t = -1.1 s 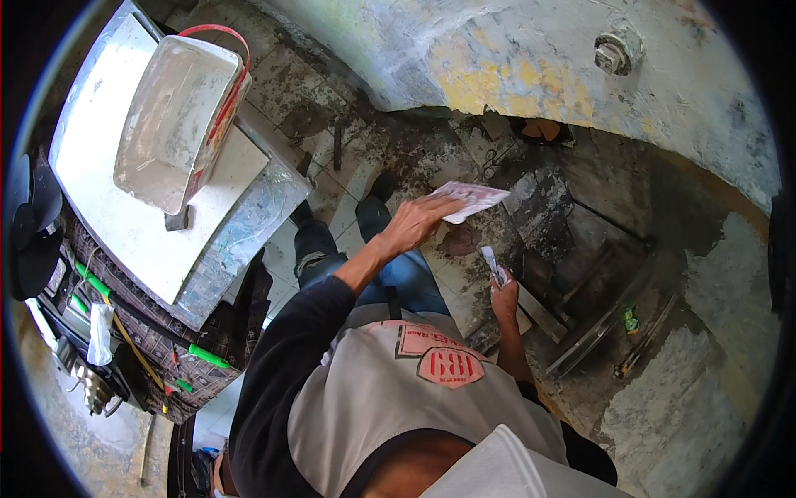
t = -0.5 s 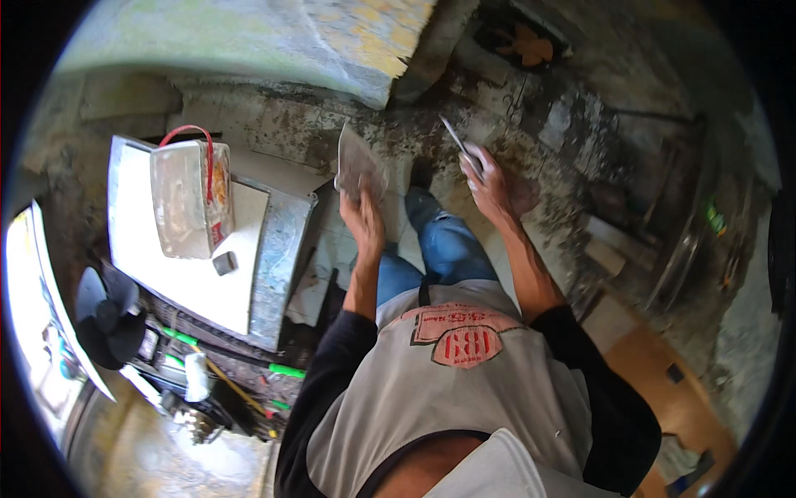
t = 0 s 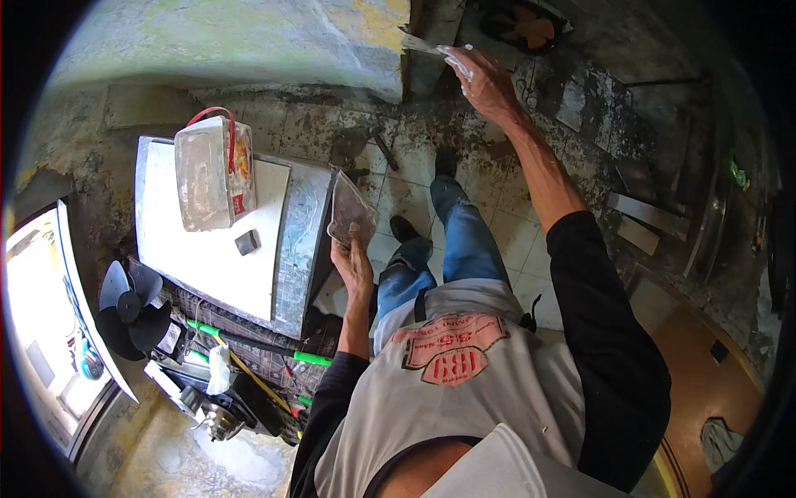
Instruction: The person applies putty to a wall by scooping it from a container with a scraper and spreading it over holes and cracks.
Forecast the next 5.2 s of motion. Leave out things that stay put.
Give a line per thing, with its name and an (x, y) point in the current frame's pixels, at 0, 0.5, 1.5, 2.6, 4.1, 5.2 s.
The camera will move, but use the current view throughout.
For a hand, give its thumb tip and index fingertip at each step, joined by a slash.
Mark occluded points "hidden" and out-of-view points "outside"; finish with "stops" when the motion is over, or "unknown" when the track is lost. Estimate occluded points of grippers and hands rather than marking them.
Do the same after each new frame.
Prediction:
putty scraper with metal blade: (435, 51) (436, 42) (441, 29) (452, 34) (437, 70) (271, 235)
flat pinkish putty-smeared plate: (351, 212) (371, 203) (347, 206) (377, 190) (359, 186) (239, 299)
left hand: (358, 223)/(358, 216) (376, 216)/(376, 212) (357, 224)/(356, 216) (370, 207)/(366, 200) (363, 210)/(360, 199) (329, 267)/(295, 248)
right hand: (461, 61)/(450, 44) (454, 56)/(448, 38) (471, 50)/(451, 28) (414, 44)/(422, 41) (427, 71)/(423, 82) (305, 246)/(295, 233)

